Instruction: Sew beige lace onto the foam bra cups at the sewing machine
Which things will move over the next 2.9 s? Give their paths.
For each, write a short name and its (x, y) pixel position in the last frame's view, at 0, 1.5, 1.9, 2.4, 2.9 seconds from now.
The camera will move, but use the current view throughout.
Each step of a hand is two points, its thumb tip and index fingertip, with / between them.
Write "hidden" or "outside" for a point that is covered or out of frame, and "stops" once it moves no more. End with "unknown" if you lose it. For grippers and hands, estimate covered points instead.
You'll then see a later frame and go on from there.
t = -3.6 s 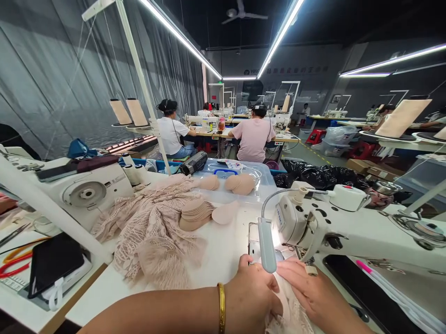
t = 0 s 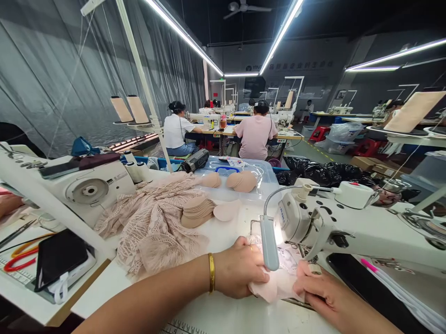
left hand: (255, 288)/(255, 282) (253, 264)/(260, 265) (254, 265)/(259, 266) (255, 266)/(259, 268) (258, 274)/(255, 274)
right hand: (302, 293)/(296, 301) (299, 267)/(291, 258) (298, 264)/(292, 257) (299, 269)/(294, 263) (296, 277)/(287, 274)

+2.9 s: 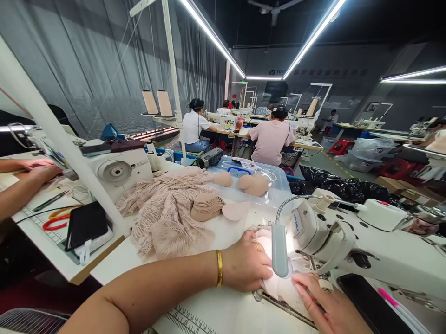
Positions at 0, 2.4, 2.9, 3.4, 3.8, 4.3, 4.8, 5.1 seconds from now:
foam bra cup with beige lace: (280, 274) (260, 228) stops
beige lace piece: hidden (189, 329) (192, 323) (217, 303) (213, 315) outside (225, 251) (235, 243)
beige foam bra cup: hidden hidden hidden (207, 210) (226, 261) (222, 310) (253, 282) (264, 277)
left hand: (260, 278)/(258, 276) (192, 290)/(193, 295) (215, 270)/(209, 264) (212, 197)/(210, 192) (206, 246)/(213, 233) (238, 305)/(240, 279) (245, 301)/(242, 295) (255, 281)/(249, 280)
right hand: (301, 288)/(292, 283) (196, 316)/(197, 292) (239, 289)/(240, 297) (248, 269)/(247, 283) (257, 265)/(247, 273) (256, 301)/(254, 306) (277, 289)/(260, 287) (288, 292)/(267, 282)

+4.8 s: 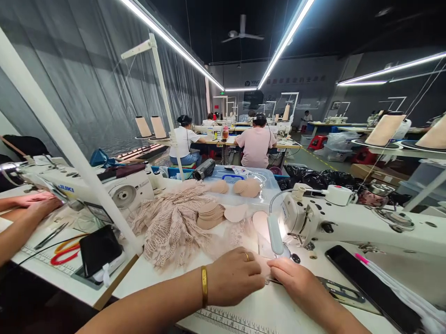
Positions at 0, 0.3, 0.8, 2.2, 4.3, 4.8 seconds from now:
beige lace piece: (233, 249) (241, 241) (242, 239) (249, 228) (256, 298) (258, 298)
beige foam bra cup: (261, 269) (269, 264) (271, 266) (273, 259) (265, 309) (268, 310)
left hand: (257, 286)/(254, 281) (263, 270)/(258, 270) (266, 270)/(265, 269) (272, 258)/(268, 258) (251, 268)/(257, 283) (252, 268)/(263, 283)
right hand: (280, 269)/(267, 271) (289, 271)/(272, 266) (292, 274)/(278, 273) (291, 264)/(276, 254) unknown

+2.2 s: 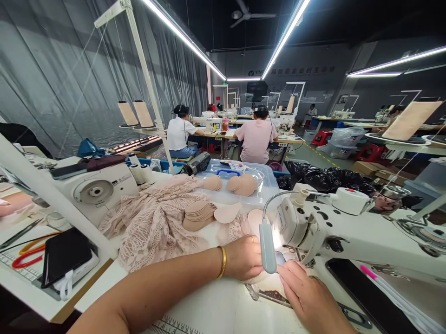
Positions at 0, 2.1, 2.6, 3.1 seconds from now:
beige lace piece: (240, 232) (238, 327) (239, 331) outside
beige foam bra cup: (265, 269) outside outside outside
left hand: (264, 267)/(259, 268) (235, 288)/(242, 306) (235, 291)/(248, 308) outside

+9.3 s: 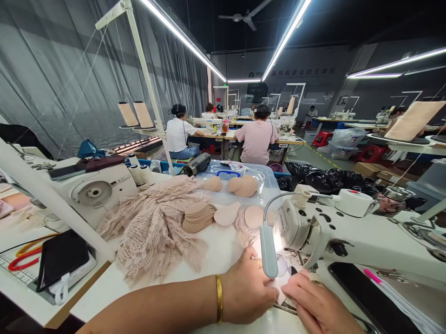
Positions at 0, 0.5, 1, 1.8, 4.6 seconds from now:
beige lace piece: (284, 276) (279, 270) (266, 257) (262, 268) hidden
beige foam bra cup: (284, 280) (279, 274) (266, 260) (262, 271) hidden
black thread snips: hidden hidden hidden (359, 325) (337, 321)
right hand: (298, 294)/(285, 296) (291, 289)/(277, 281) (287, 283)/(273, 267) (288, 281)/(278, 278) (330, 320)/(322, 300)

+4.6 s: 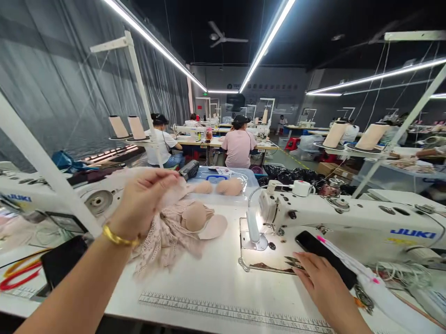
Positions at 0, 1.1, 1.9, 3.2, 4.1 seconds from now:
beige lace piece: (162, 190) (215, 263) (231, 275) (229, 294) (228, 241)
beige foam bra cup: (214, 227) (214, 227) (215, 229) (241, 287) (247, 254)
black thread snips: (298, 264) (289, 254) stops
left hand: (175, 174)/(174, 174) (195, 234)/(196, 225) (201, 248)/(210, 241) (244, 275)/(244, 259) (220, 218)/(227, 219)

